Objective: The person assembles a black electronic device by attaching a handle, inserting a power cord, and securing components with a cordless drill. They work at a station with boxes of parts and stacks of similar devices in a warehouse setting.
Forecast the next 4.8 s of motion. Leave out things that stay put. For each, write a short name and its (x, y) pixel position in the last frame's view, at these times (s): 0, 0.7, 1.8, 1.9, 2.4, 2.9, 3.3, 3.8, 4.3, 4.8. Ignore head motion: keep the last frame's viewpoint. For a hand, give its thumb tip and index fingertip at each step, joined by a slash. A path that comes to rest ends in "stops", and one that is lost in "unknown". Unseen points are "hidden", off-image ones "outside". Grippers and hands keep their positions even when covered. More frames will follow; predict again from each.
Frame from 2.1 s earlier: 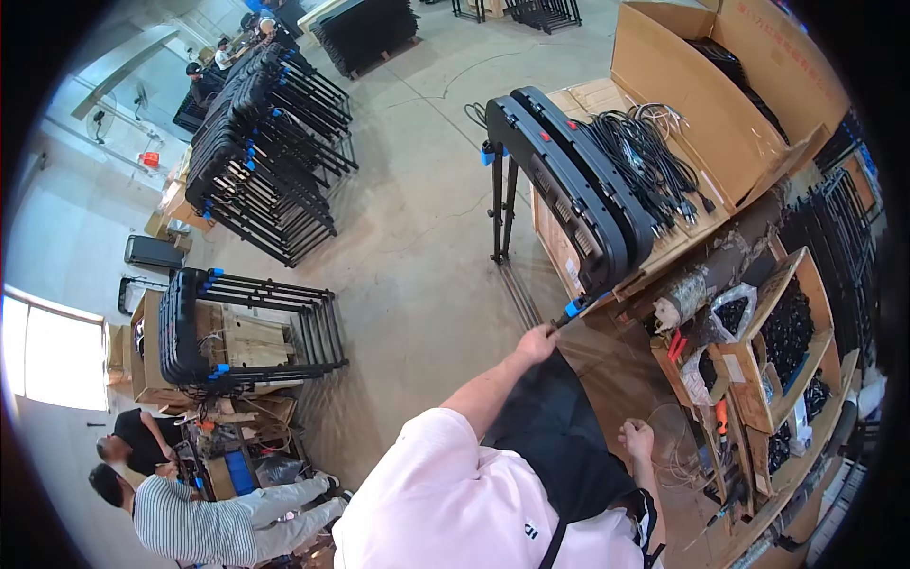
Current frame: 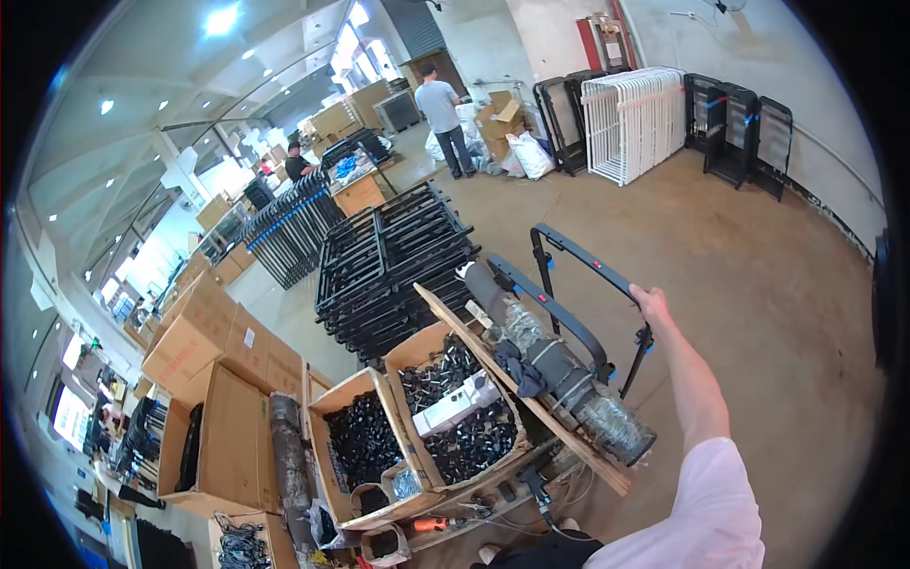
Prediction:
black tubular frame with curved handle and blue tape: (586, 292) (670, 388) (425, 428) (403, 450) (423, 481) (447, 459) stops
black pistol-grip drill with hose: (536, 486) (536, 486) (536, 486) (536, 486) (536, 486) (536, 486) (534, 479) (590, 520) (619, 445) (619, 437)
left hand: outside (704, 425)/(701, 447) (313, 521)/(319, 524) (307, 538)/(313, 541) (310, 552)/(307, 551) (296, 552)/(283, 548) (378, 520)/(380, 514) (526, 469)/(535, 465) (629, 416)/(633, 423) (627, 413)/(632, 419)
right hand: (628, 287)/(631, 306) (698, 503)/(678, 511) (709, 421)/(703, 434) (663, 422)/(661, 436) (597, 445)/(595, 447) (557, 481)/(565, 480) (540, 485)/(547, 478) (593, 537)/(607, 537) (620, 455)/(636, 467) (618, 452)/(634, 460)

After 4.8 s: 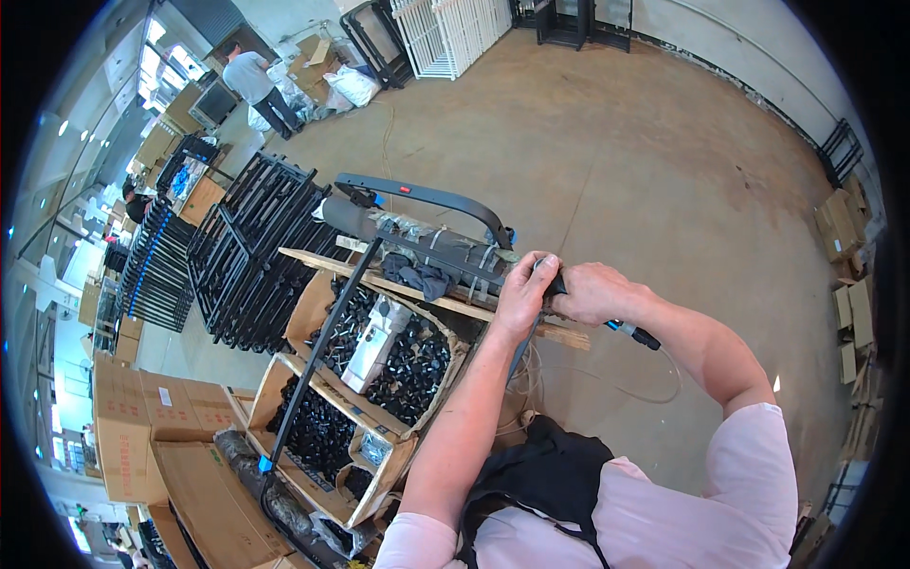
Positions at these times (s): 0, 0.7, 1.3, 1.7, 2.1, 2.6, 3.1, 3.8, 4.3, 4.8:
black pistol-grip drill with hose: (557, 284) (547, 288) (510, 266) (353, 209) (337, 201) (336, 207) (345, 210) (297, 263) (256, 362) (255, 369)
left hand: (550, 260)/(558, 265) (547, 262)/(556, 268) (526, 233)/(535, 243) (355, 193)/(367, 199) (338, 187)/(351, 192) (338, 195)/(352, 198) (341, 195)/(356, 198) (295, 241)/(309, 243) (252, 339)/(267, 338) (252, 347)/(265, 346)
right hand: (562, 304)/(583, 306) (560, 310)/(571, 311) (532, 286)/(549, 284) (370, 228)/(385, 230) (357, 216)/(370, 216) (359, 221)/(373, 222) (368, 225)/(376, 227) (323, 272)/(334, 264) (279, 364)/(291, 357) (278, 369)/(291, 361)

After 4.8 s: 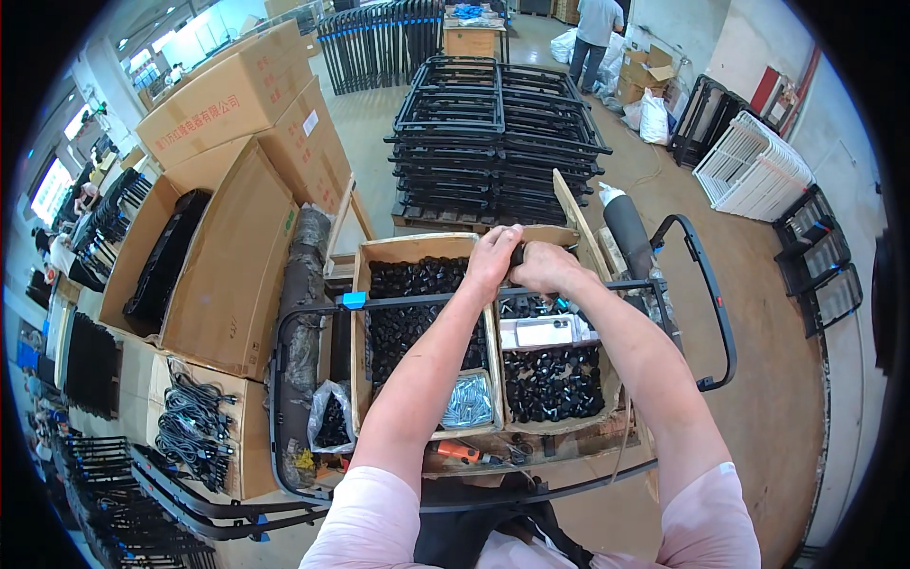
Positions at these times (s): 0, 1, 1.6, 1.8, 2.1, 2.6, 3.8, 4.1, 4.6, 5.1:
black pistol-grip drill with hose: (518, 255) (512, 261) (530, 260) (569, 385) (563, 506) (544, 518) (540, 516) (450, 470) (369, 386) (370, 383)
left hand: (517, 227)/(523, 239) (512, 234)/(520, 246) (540, 235)/(544, 247) (581, 361)/(580, 365) (576, 487)/(578, 488) (557, 505)/(557, 501) (556, 519)/(551, 508) (434, 450)/(434, 446) (359, 357)/(364, 371) (358, 354)/(363, 370)
right hand: (523, 277)/(532, 282) (513, 288)/(521, 292) (535, 291)/(546, 285) (563, 415)/(587, 411) (558, 525)/(580, 520) (547, 538)/(560, 520) (533, 541)/(545, 513) (450, 495)/(467, 451) (375, 405)/(369, 366) (373, 399)/(373, 361)

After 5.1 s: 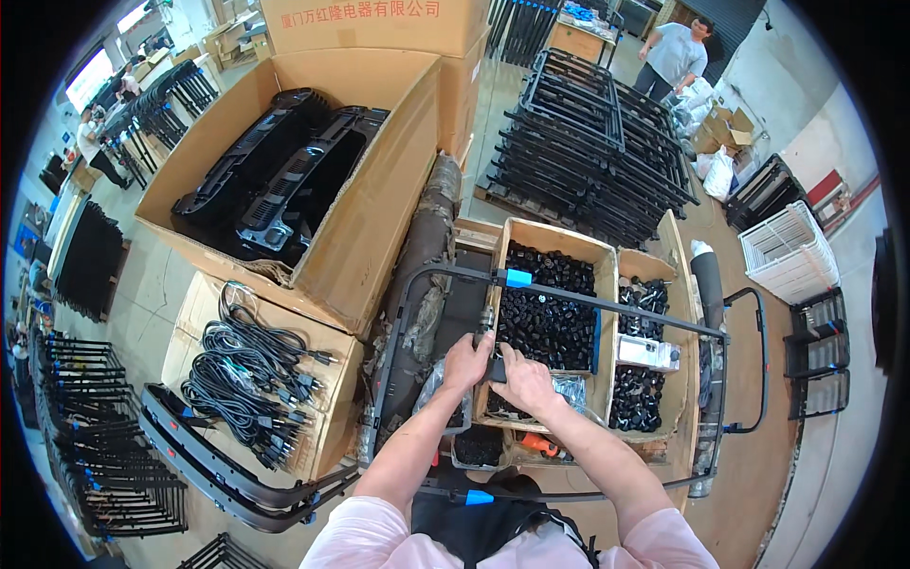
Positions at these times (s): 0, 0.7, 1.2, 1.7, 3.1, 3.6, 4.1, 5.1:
black pistol-grip drill with hose: (493, 366) (497, 354) (495, 353) (493, 356) (510, 359) (510, 357) (510, 354) (508, 350)
left hand: (490, 333)/(478, 348) (494, 325)/(475, 332) (497, 323)/(473, 329) (497, 328)/(472, 332) (514, 340)/(487, 349) (515, 340)/(487, 348) (517, 335)/(488, 343) (518, 331)/(489, 340)
right hand: (495, 382)/(507, 344) (490, 380)/(513, 325) (489, 373)/(501, 343) (489, 377)/(500, 353) (513, 387)/(525, 349) (513, 387)/(525, 349) (511, 382)/(524, 341) (514, 376)/(518, 348)

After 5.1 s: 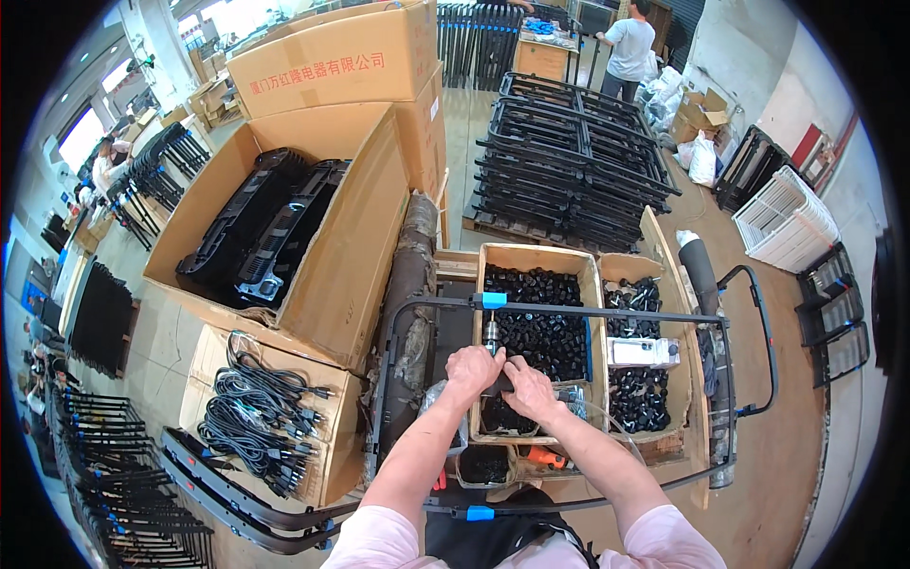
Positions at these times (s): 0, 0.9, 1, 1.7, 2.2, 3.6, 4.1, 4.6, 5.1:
black pistol-grip drill with hose: (498, 370) (500, 398) (502, 403) outside outside (462, 568) outside outside outside
left hand: (505, 350)/(480, 363) (506, 373)/(482, 382) (507, 376)/(483, 385) (472, 549)/(465, 550) (458, 534)/(454, 540) (456, 526)/(450, 531) (454, 533)/(451, 537) (472, 533)/(469, 535) (473, 528)/(467, 530)
right hand: (507, 394)/(507, 367) (511, 418)/(511, 387) (512, 424)/(512, 393) outside/(482, 557) outside/(475, 548) (467, 567)/(468, 549) outside/(467, 553) outside/(491, 547) outside/(491, 542)

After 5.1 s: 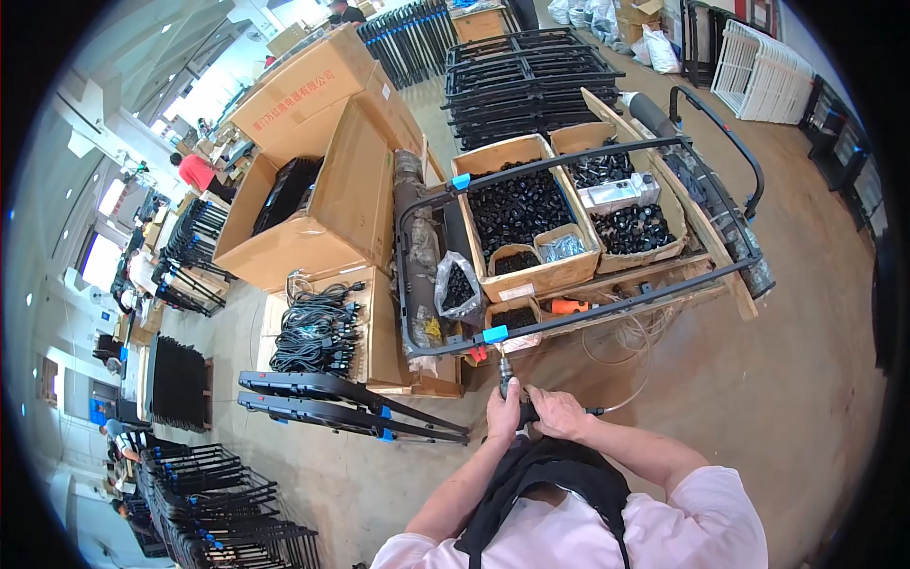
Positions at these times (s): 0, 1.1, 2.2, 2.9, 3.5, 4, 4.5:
black pistol-grip drill with hose: (520, 404) (519, 403) (617, 384) (669, 290) (703, 240) stops
small black threaded knob: hidden hidden hidden hidden (633, 237) (654, 163) (663, 139)
left hand: (513, 380)/(514, 391) (513, 379)/(513, 390) (562, 388)/(559, 393) (634, 249)/(635, 241) (640, 244)/(631, 235) (660, 167)/(659, 160) (665, 143)/(665, 135)
right hand: (535, 426)/(533, 388) (537, 422)/(532, 401) (614, 403)/(629, 388) (671, 309)/(679, 289) (703, 300)/(700, 304) (659, 247)/(659, 250) (712, 243)/(708, 235)

